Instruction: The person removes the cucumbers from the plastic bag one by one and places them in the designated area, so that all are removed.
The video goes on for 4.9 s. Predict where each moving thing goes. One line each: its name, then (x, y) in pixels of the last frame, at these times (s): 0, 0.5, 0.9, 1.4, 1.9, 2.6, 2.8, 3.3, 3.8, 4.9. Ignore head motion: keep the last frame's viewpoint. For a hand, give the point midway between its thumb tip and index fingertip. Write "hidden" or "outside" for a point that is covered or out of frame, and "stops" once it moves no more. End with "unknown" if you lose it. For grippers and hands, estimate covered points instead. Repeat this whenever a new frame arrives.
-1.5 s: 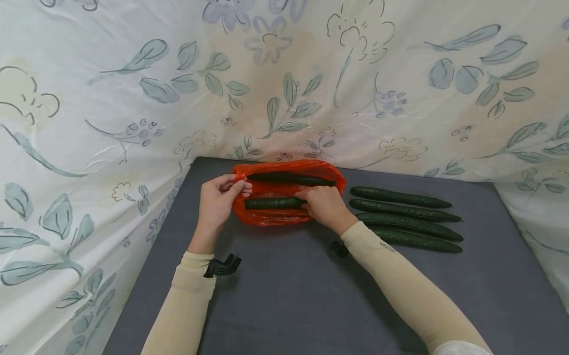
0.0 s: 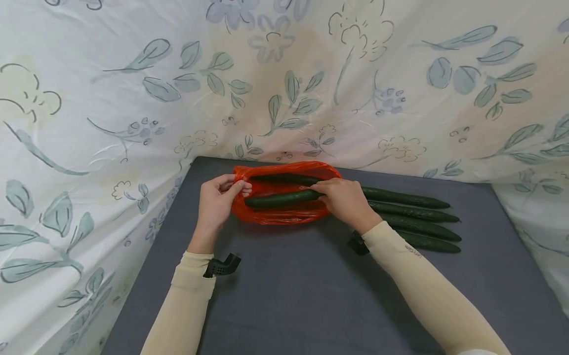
dark green cucumber: (292, 198) (301, 200) (312, 200) (326, 200) (348, 206) (367, 214) (371, 217) (389, 226) (398, 237) (406, 253)
right hand: (316, 193) (330, 196) (344, 198) (360, 202) (382, 210) (404, 218) (409, 222) (429, 231) (435, 245) (440, 258)

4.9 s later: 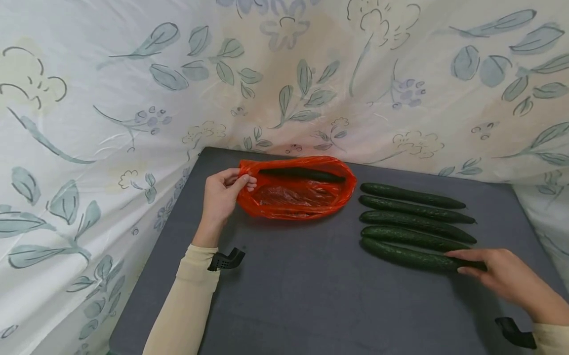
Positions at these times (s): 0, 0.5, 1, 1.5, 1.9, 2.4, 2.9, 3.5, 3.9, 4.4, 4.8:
dark green cucumber: (421, 259) (421, 261) (424, 250) (422, 244) (423, 243) (426, 247) stops
right hand: (456, 263) (455, 263) (455, 261) (441, 258) (439, 257) (436, 251) (418, 214) (365, 185) (344, 178) (328, 174) (320, 173)

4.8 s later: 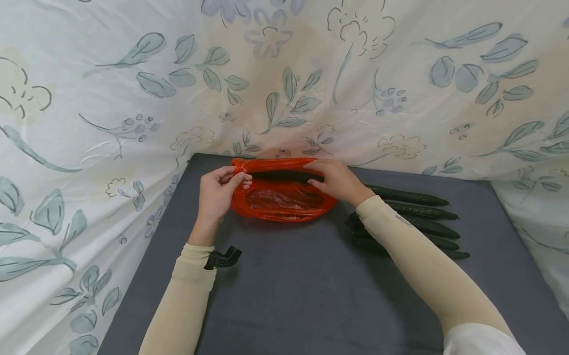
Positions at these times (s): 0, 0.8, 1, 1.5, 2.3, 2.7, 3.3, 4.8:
dark green cucumber: (291, 176) (289, 176) (290, 176) (289, 175) (290, 178) (292, 183) (303, 184) (381, 219)
right hand: (307, 176) (296, 177) (298, 178) (302, 177) (300, 179) (308, 185) (332, 188) (417, 227)

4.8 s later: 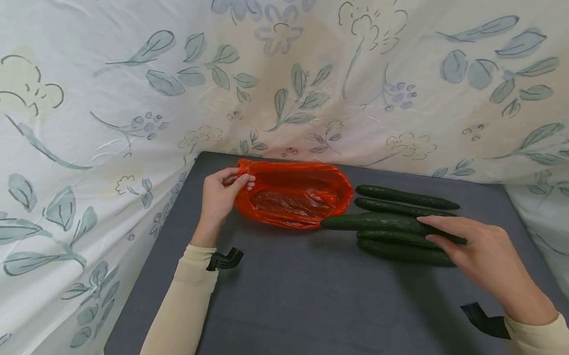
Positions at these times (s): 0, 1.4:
dark green cucumber: (391, 224) (416, 268)
right hand: (429, 232) (453, 275)

